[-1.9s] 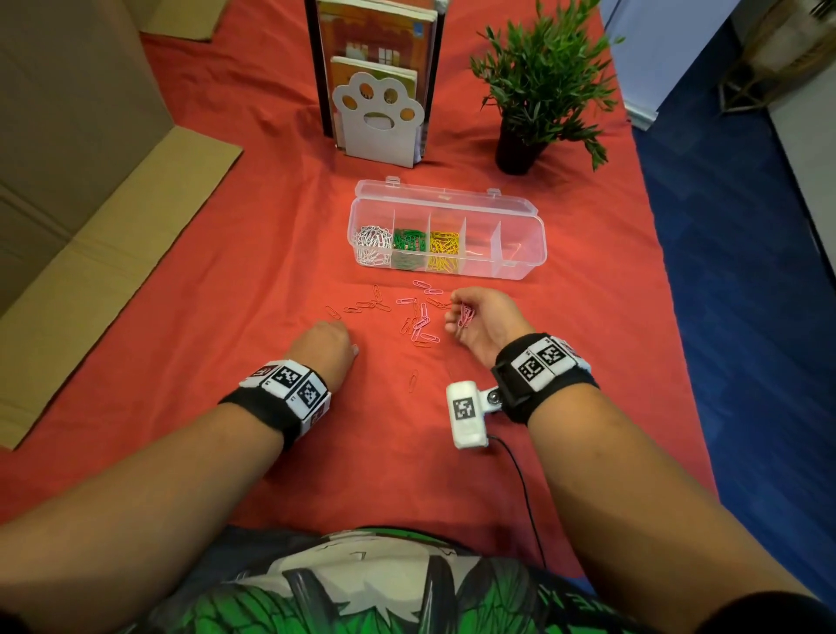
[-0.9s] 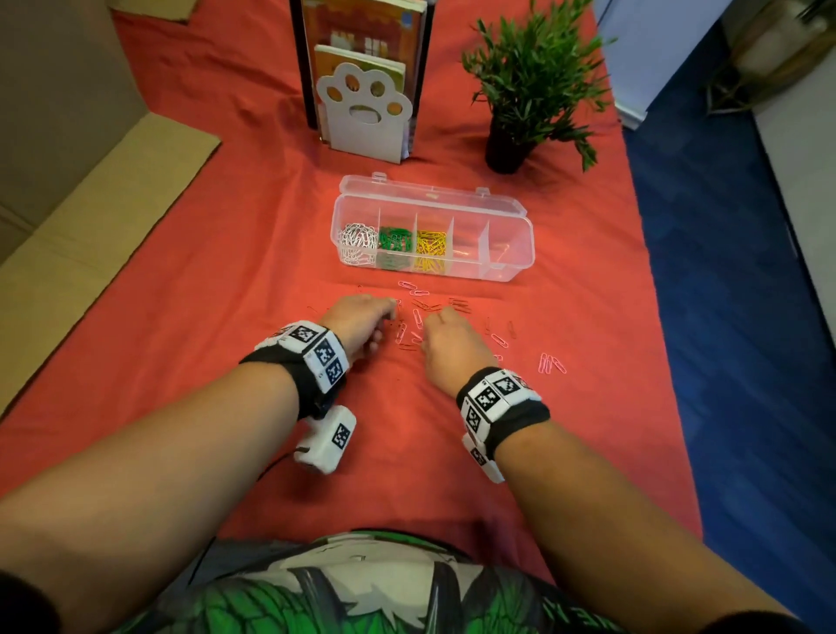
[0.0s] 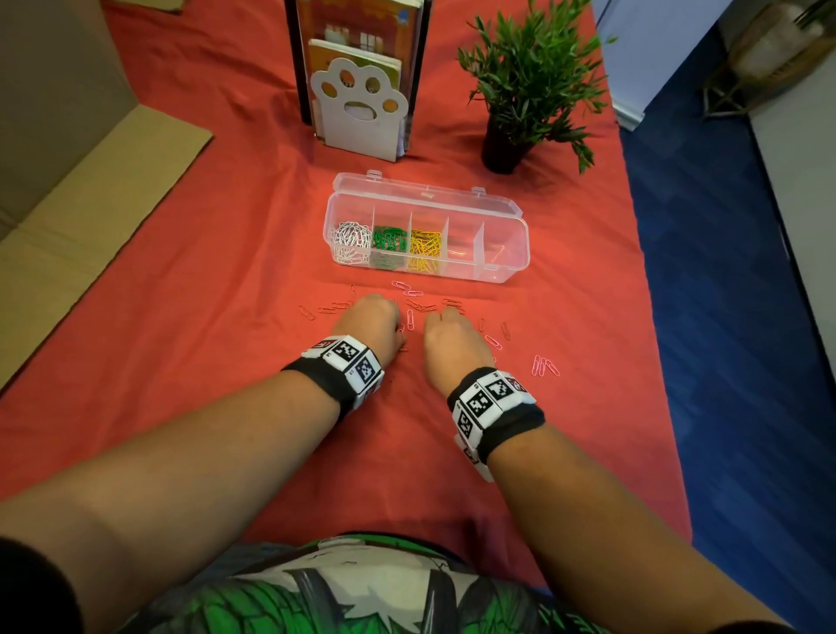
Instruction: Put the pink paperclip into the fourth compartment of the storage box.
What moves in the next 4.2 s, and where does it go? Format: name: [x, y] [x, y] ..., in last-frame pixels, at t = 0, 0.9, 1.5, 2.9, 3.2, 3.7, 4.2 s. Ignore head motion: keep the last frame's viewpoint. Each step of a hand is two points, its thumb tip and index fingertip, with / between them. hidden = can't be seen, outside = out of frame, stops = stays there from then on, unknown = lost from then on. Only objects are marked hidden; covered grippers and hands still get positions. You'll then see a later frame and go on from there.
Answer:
bunch of pink paperclips: hidden hidden [440, 341] [478, 332] [471, 343] [509, 305] [528, 243]
bunch of pink paperclips: hidden [362, 321] hidden hidden hidden [433, 252] [460, 251]
left hand: [405, 332]/[392, 326] [367, 309]/[375, 294] [384, 302]/[382, 296] [409, 286]/[399, 280] [395, 281]/[389, 291] [447, 231]/[468, 237] [451, 238]/[461, 234]
right hand: [442, 339]/[433, 324] [447, 329]/[444, 326] [440, 329]/[432, 329] [473, 310]/[467, 316] [465, 328]/[460, 328] [506, 286]/[495, 280] [526, 252]/[510, 235]

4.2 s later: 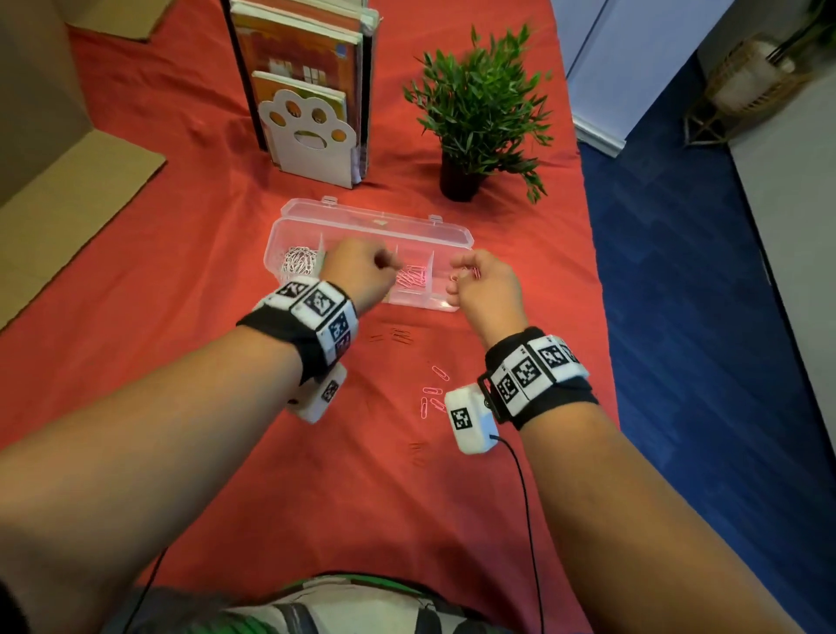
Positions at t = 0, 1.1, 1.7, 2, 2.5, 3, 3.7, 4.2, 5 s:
bunch of pink paperclips: [473, 273] [410, 279] stops
small bunch of pink paperclips: [487, 399] [487, 399] [484, 400] [483, 401] hidden hidden [473, 390] hidden hidden
left hand: [389, 268]/[401, 264] [372, 326]/[384, 326] [424, 413]/[430, 403] [420, 397]/[423, 392] [416, 395]/[413, 389] [413, 355]/[413, 371] [431, 391]/[421, 378] [417, 371]/[413, 383] [406, 258]/[410, 249]
right hand: [467, 283]/[448, 266] [503, 395]/[513, 401] [497, 399]/[500, 386] [482, 404]/[473, 390] [453, 401]/[448, 402] [449, 390]/[446, 393] [469, 366]/[463, 362] [443, 377]/[447, 368] [452, 364]/[447, 356]

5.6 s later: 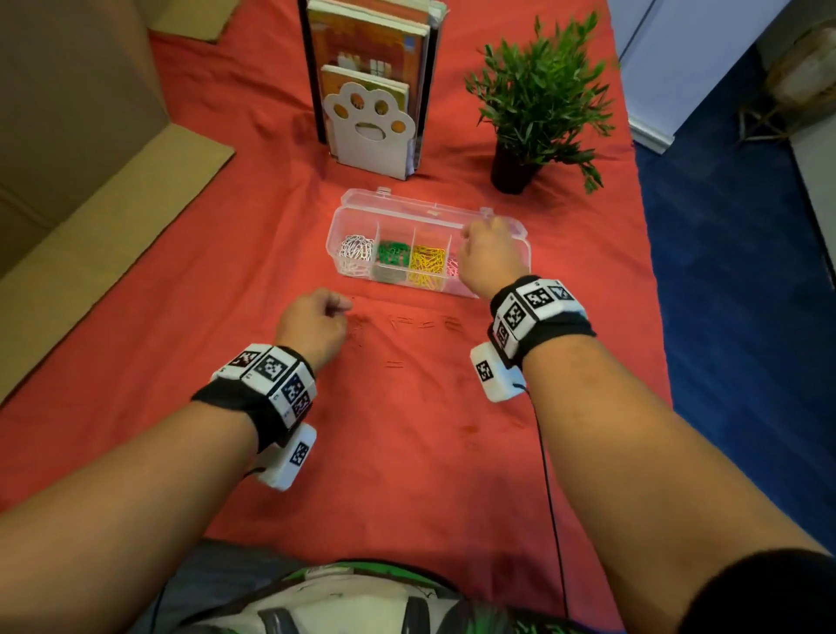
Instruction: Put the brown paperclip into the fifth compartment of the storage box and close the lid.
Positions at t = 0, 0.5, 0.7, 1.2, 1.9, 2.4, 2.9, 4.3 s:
left hand: [339, 318]/[352, 308] [355, 387]/[363, 378] [384, 396]/[381, 381] [380, 400]/[384, 392] [365, 397]/[376, 390] [382, 346]/[382, 349] [389, 365]/[384, 371] [408, 387]/[403, 395]
right hand: [472, 249]/[469, 238] [468, 342]/[452, 341] [463, 412]/[459, 407] [477, 433]/[463, 421] [465, 391]/[470, 369] [461, 393]/[459, 375] [469, 380]/[458, 382] [463, 398]/[457, 406]

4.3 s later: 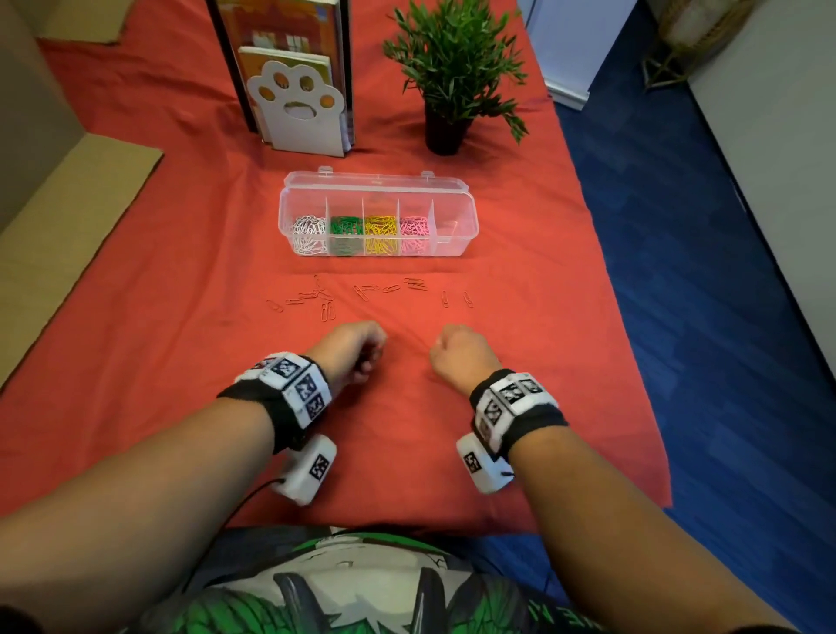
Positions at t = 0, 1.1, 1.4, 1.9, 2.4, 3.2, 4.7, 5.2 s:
bunch of brown paperclips: [311, 298] [311, 298] [311, 298] [267, 296] [278, 296] [296, 295] hidden hidden
bunch of brown paperclips: [415, 284] [415, 284] [415, 284] [415, 284] [422, 281] [434, 278] hidden hidden
left hand: [385, 341]/[382, 349] [280, 306]/[275, 304] [278, 310]/[265, 312] [253, 256]/[265, 268] [305, 294]/[298, 280] [289, 276]/[312, 264] [332, 294]/[322, 296] [333, 305]/[323, 309]
right hand: [439, 346]/[435, 354] [314, 306]/[333, 286] [343, 297]/[334, 289] [351, 289]/[334, 286] [361, 289]/[369, 279] [425, 252]/[420, 254] [399, 287]/[395, 278] [408, 305]/[403, 305]

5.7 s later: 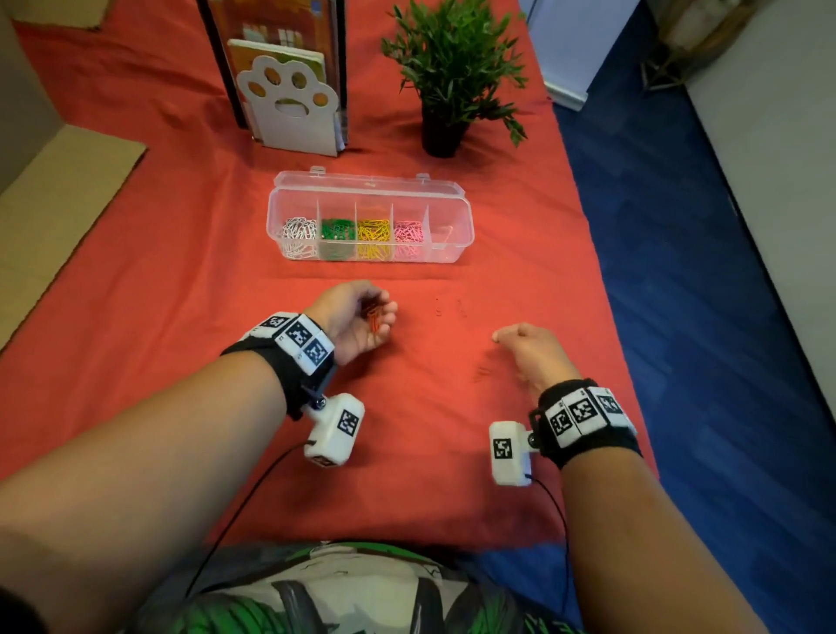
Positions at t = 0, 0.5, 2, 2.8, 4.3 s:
clear plastic storage box: [371, 224] [371, 224] [371, 224] [371, 224] [346, 230]
bunch of brown paperclips: [375, 319] hidden hidden [431, 247] [431, 247]
bunch of brown paperclips: hidden hidden hidden [520, 281] [417, 246]
left hand: [379, 291]/[386, 296] [448, 292]/[427, 300] [464, 302]/[453, 304] [440, 198]/[438, 190] [258, 243]/[247, 214]
right hand: [498, 337]/[494, 340] [480, 374]/[487, 360] [492, 351]/[487, 347] [514, 266]/[499, 260] [430, 231]/[445, 185]

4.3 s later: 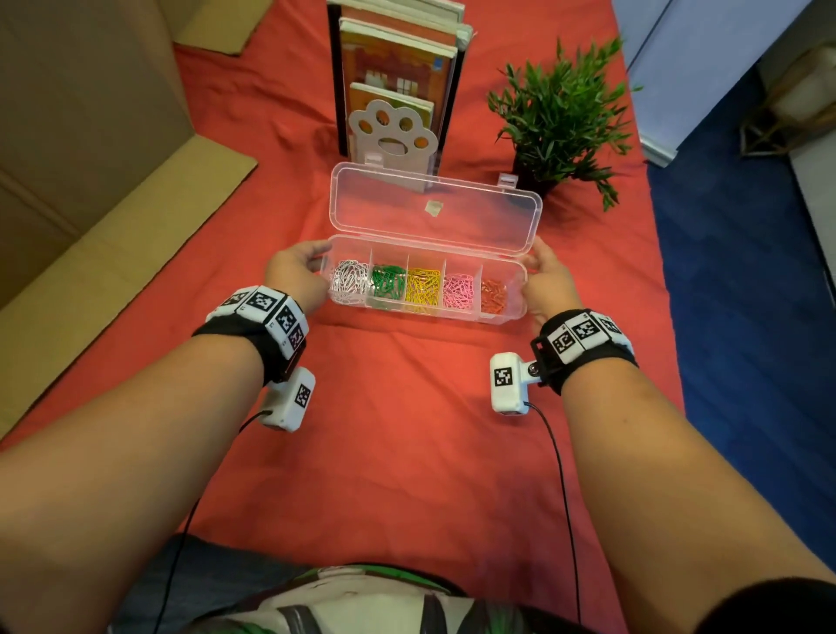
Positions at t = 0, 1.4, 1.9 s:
right hand: [505, 285]/[527, 241] [426, 313]/[442, 262] [360, 301]/[383, 256]

